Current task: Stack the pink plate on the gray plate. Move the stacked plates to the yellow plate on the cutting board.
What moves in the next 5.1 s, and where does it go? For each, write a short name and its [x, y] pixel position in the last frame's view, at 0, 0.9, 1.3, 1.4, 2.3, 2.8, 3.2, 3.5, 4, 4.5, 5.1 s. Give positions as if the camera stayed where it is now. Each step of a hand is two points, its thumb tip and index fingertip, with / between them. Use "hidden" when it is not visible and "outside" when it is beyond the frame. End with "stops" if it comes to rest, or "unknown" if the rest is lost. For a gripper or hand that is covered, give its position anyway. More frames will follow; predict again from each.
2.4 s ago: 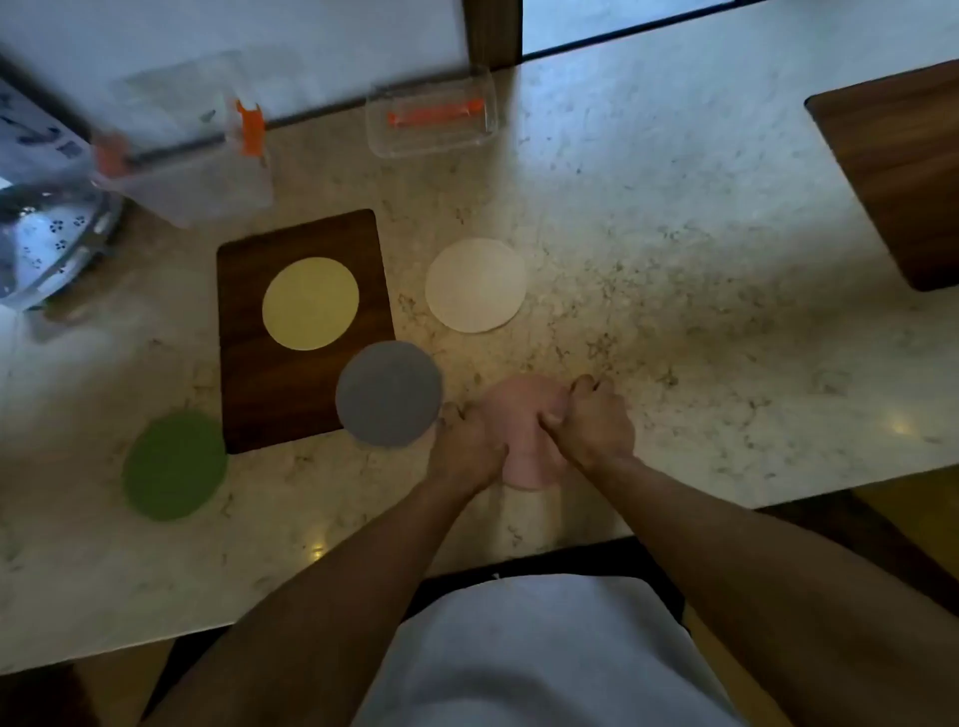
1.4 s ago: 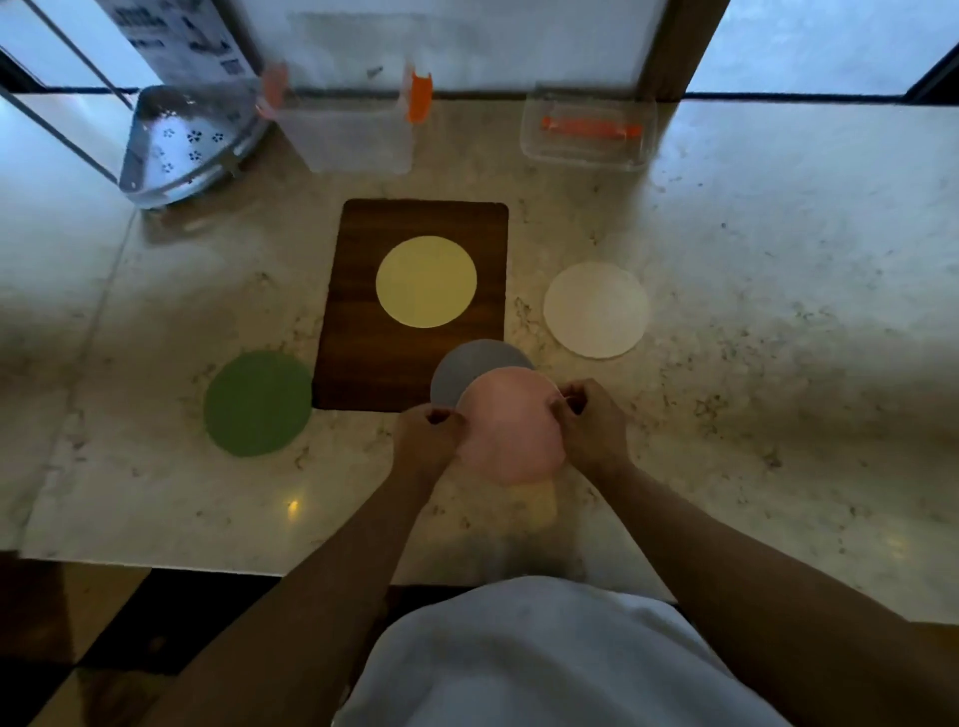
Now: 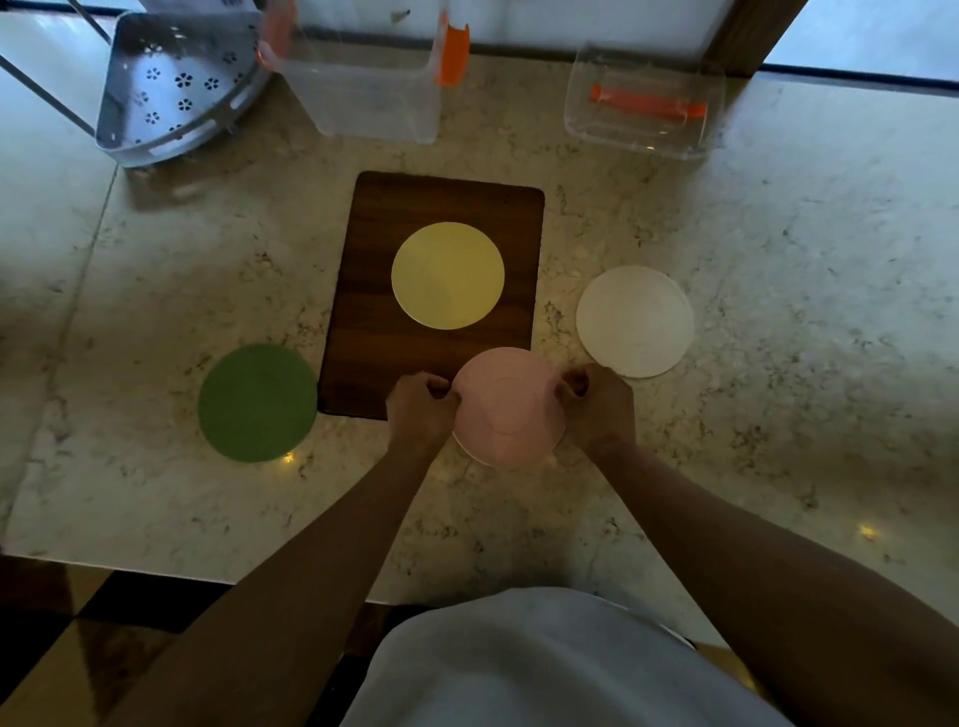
pink round plate: [508, 408] [508, 407] [565, 363] [595, 343] [637, 319] [638, 320] [638, 322] [618, 327] [485, 279] [450, 268] [445, 275]
left hand: [455, 390]/[445, 384] [462, 405]/[442, 386] [522, 347]/[509, 337] [548, 329]/[536, 320] [587, 308]/[579, 300] [586, 305]/[580, 306] [600, 306]/[578, 303] [576, 312]/[563, 302] [435, 276]/[430, 270] [400, 273]/[397, 264] [390, 276]/[388, 275]
right hand: [559, 380]/[564, 376] [565, 390]/[566, 390] [628, 345]/[622, 339] [654, 330]/[647, 326] [701, 310]/[692, 308] [706, 311]/[697, 315] [693, 306]/[697, 330] [672, 315]/[664, 323] [540, 258]/[535, 270] [497, 237]/[497, 242] [492, 246]/[493, 251]

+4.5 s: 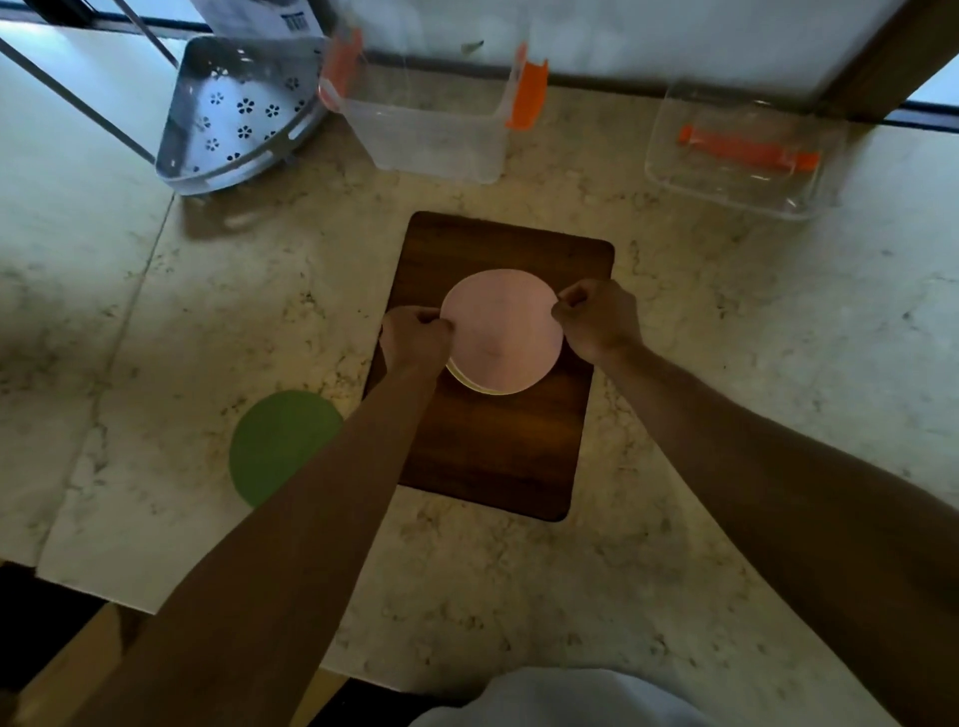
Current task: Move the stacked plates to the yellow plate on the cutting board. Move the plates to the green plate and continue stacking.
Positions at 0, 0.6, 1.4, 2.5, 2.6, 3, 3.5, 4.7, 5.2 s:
pink round plate: [502, 330] [496, 334] [499, 331] [482, 432] [466, 453] [371, 486] [281, 450] [272, 455] [273, 457]
left hand: [447, 330]/[444, 319] [436, 331]/[434, 328] [435, 338]/[431, 340] [430, 430]/[426, 419] [407, 452]/[405, 442] [302, 485]/[306, 485] [217, 446]/[221, 439] [205, 454]/[208, 467] [217, 448]/[214, 455]
right hand: [558, 300]/[557, 306] [550, 307]/[551, 311] [567, 311]/[556, 325] [533, 399]/[528, 387] [514, 421]/[505, 412] [422, 452]/[415, 449] [340, 435]/[344, 425] [327, 443]/[333, 454] [321, 435]/[334, 455]

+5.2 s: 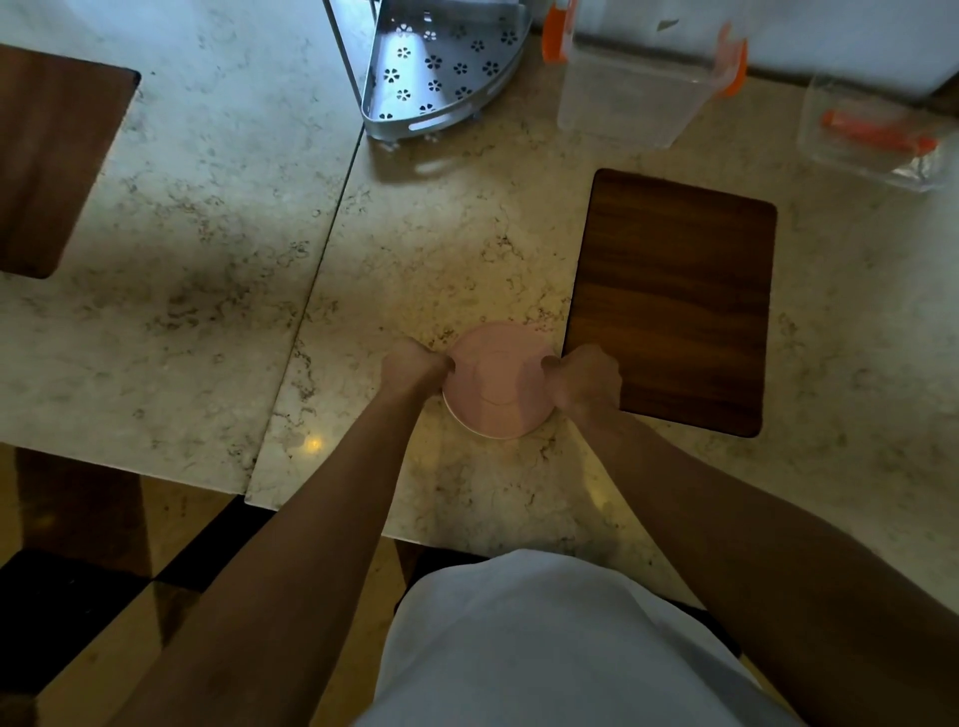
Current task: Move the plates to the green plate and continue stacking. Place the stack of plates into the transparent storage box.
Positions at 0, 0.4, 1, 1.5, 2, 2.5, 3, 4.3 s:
pink round plate: [501, 379] [501, 382] [509, 382] [659, 363] [833, 349] [856, 229] [778, 4] outside
left hand: [446, 371]/[445, 376] [464, 363]/[445, 368] [476, 364]/[467, 364] [611, 333]/[593, 329] [774, 306]/[754, 302] [784, 193]/[757, 191] outside outside
right hand: [547, 358]/[556, 378] [545, 358]/[554, 380] [563, 371]/[562, 387] [708, 348]/[696, 366] [879, 322]/[855, 345] [893, 212]/[897, 238] outside/[804, 28] [709, 9]/[713, 2]

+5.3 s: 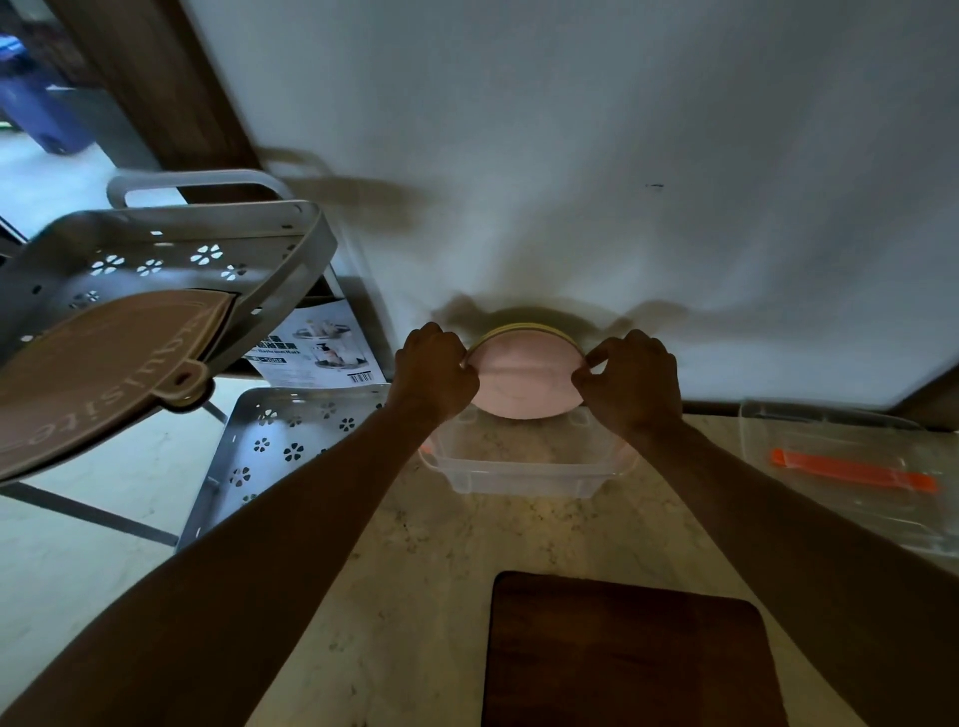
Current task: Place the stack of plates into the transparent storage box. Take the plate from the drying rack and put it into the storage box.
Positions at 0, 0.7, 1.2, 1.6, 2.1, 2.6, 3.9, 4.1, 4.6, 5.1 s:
pink round plate: [524, 375] [525, 384] [525, 390] [516, 442] [516, 442] [516, 442] hidden hidden hidden hidden
pink oval "Exquisite" mats with hanging loop: [99, 375] [99, 375] [99, 375] [99, 375] [99, 375] [121, 357] [257, 635] [453, 624] [563, 515] [532, 388]
left hand: [467, 369]/[458, 366] [474, 367]/[461, 360] [467, 372]/[465, 342] [429, 426]/[401, 370] [114, 506]/[128, 484] [48, 478]/[29, 420] outside outside/[115, 672] [409, 585]/[394, 559] [441, 356]/[441, 357]
right hand: [581, 366]/[589, 365] [583, 366]/[602, 373] [579, 374]/[593, 352] [521, 421]/[543, 366] [208, 478]/[294, 446] [17, 421]/[78, 453] unknown

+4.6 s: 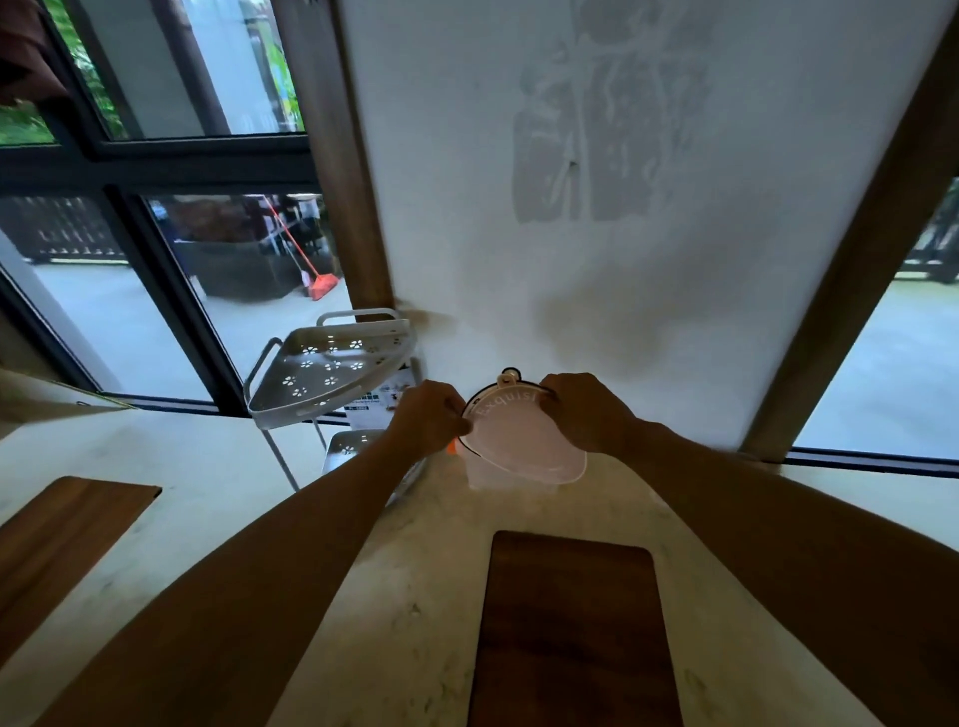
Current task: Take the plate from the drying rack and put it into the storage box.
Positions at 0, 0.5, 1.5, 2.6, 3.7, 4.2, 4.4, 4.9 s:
pink oval "Exquisite" mats with hanging loop: [520, 433] [515, 408] [518, 437] [516, 430] [515, 422] stops
left hand: [467, 427]/[463, 419] [473, 383]/[473, 386] [489, 413]/[486, 412] [491, 404]/[489, 405] [488, 394]/[490, 392] [490, 409]/[490, 397] stops
right hand: [542, 391]/[546, 402] [535, 377]/[536, 386] [533, 410]/[535, 407] stops

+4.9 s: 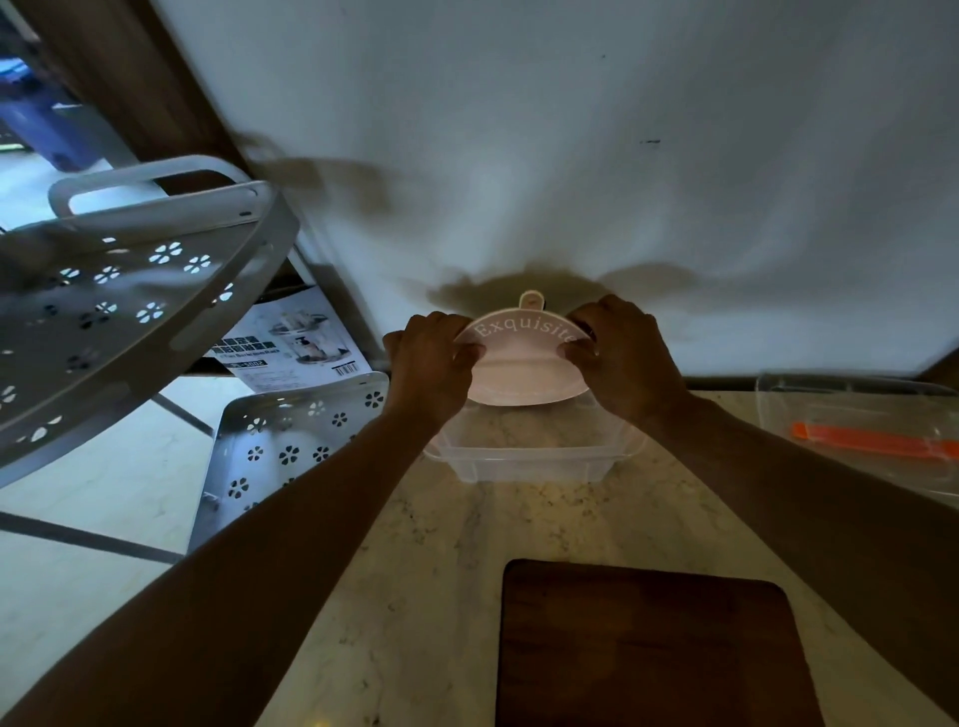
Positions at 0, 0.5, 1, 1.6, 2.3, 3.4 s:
pink oval "Exquisite" mats with hanging loop: [526, 360] [523, 369] [521, 364] [519, 385] [522, 375] [522, 373]
left hand: [474, 340]/[472, 331] [479, 347]/[481, 336] [469, 345]/[468, 333] [475, 366]/[472, 351] [473, 356]/[472, 340] [472, 339]/[473, 329]
right hand: [561, 345]/[569, 329] [563, 346]/[565, 333] [563, 344]/[561, 330] [558, 356]/[552, 341] [560, 351]/[558, 336] [565, 332]/[564, 320]

